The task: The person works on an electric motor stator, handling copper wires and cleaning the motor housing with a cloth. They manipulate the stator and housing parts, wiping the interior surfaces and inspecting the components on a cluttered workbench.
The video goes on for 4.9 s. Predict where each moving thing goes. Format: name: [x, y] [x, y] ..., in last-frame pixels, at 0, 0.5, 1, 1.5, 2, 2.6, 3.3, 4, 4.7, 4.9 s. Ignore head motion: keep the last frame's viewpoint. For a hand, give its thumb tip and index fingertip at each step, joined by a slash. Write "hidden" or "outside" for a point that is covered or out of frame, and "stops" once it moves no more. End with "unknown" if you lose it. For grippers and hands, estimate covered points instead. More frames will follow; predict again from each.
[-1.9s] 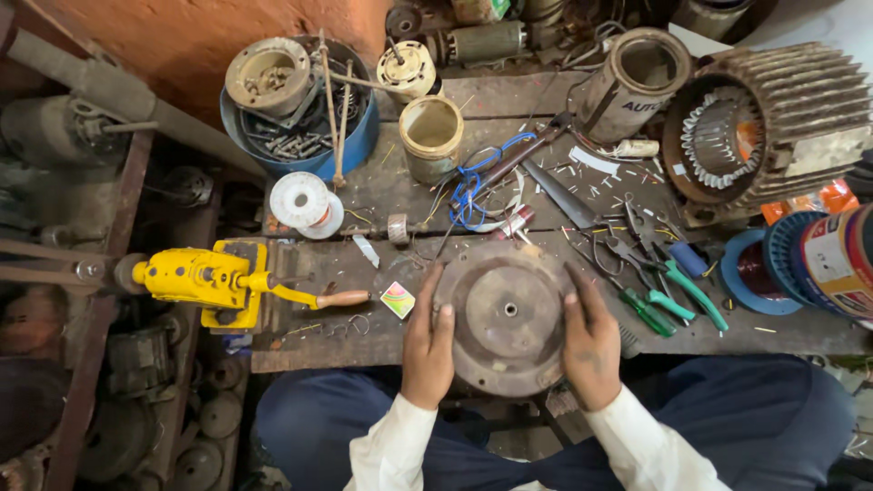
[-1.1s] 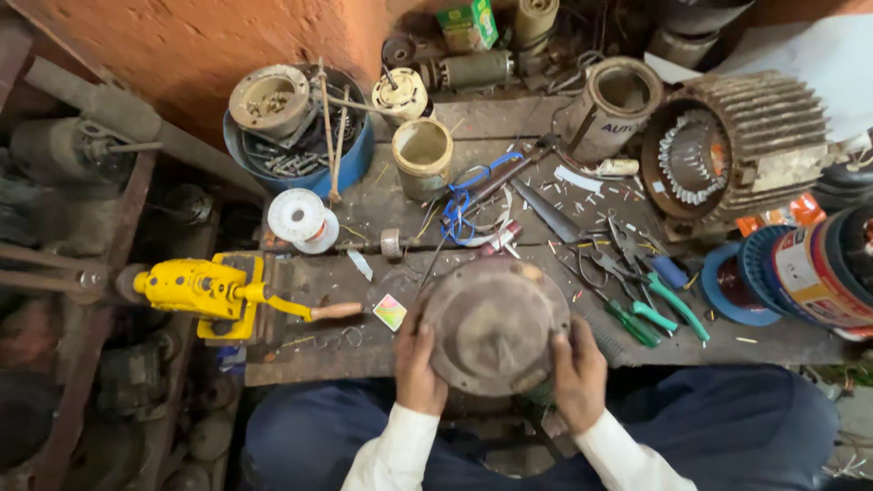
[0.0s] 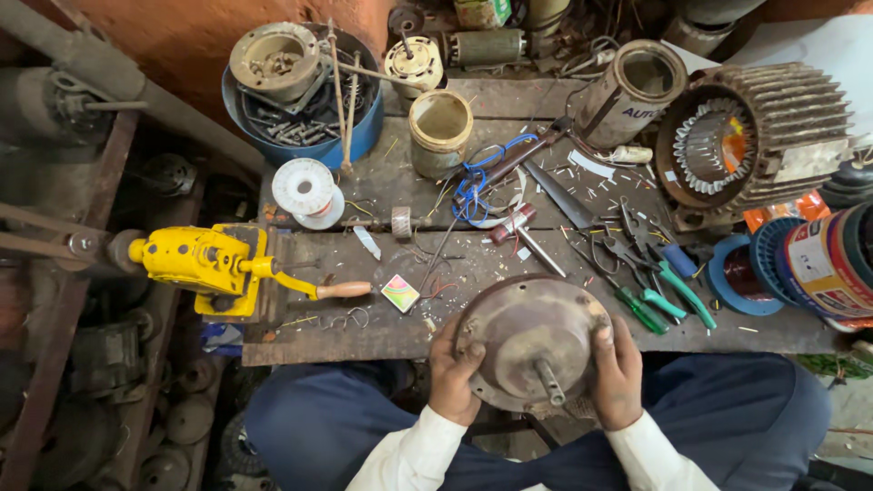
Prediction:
round metal motor cover with shaft: [532, 344] [546, 353] [552, 363] [549, 359] [543, 354] [546, 356] [530, 335] [525, 327] stops
left hand: [479, 345]/[476, 308] [499, 343]/[496, 310] [479, 359]/[486, 332] [479, 351]/[484, 330] [479, 341]/[481, 322] [490, 336]/[484, 323] [480, 329]/[472, 308] [474, 323]/[463, 303] [474, 316]/[459, 299] [469, 306]/[460, 294]
right hand: [602, 330]/[587, 323] [615, 328]/[596, 326] [635, 370]/[622, 344] [633, 354]/[615, 340] [616, 336]/[598, 336] [615, 337]/[596, 344] [595, 305]/[587, 305] [588, 300]/[580, 297] [585, 296]/[578, 293] [579, 295]/[577, 293]

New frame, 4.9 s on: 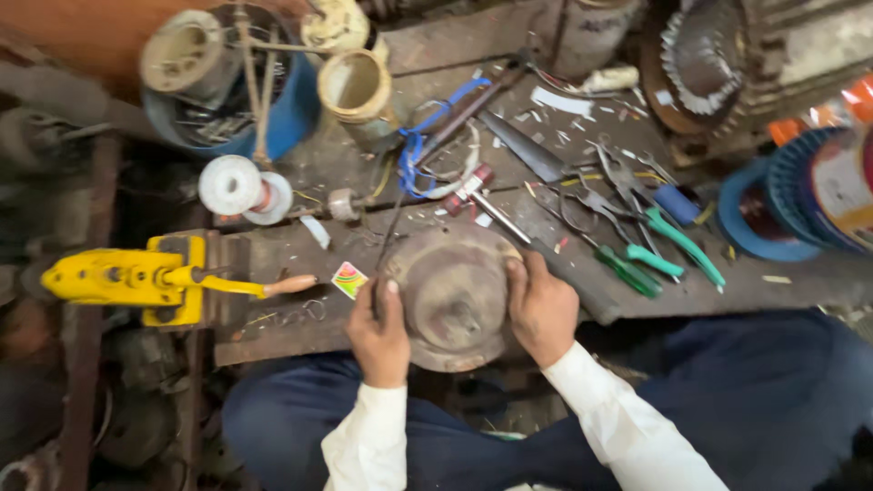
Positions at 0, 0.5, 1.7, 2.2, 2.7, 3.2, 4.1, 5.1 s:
teal-handled cutting pliers: [642, 230] [642, 230] [684, 371] [542, 317] [602, 298] [576, 268] [574, 233] [582, 227]
left hand: [390, 288]/[386, 275] [388, 274]/[395, 268] [390, 272]/[393, 266] [386, 269]/[389, 260] [391, 270]/[389, 262] [393, 261]/[383, 256] [393, 267]/[385, 256] [399, 267]/[392, 253]
right hand: [513, 261]/[516, 258] [573, 283]/[592, 262] [540, 359]/[575, 282] [550, 361]/[569, 299] [568, 337]/[588, 294] [558, 328]/[570, 304] [589, 271]/[604, 221] [723, 251]/[730, 240]

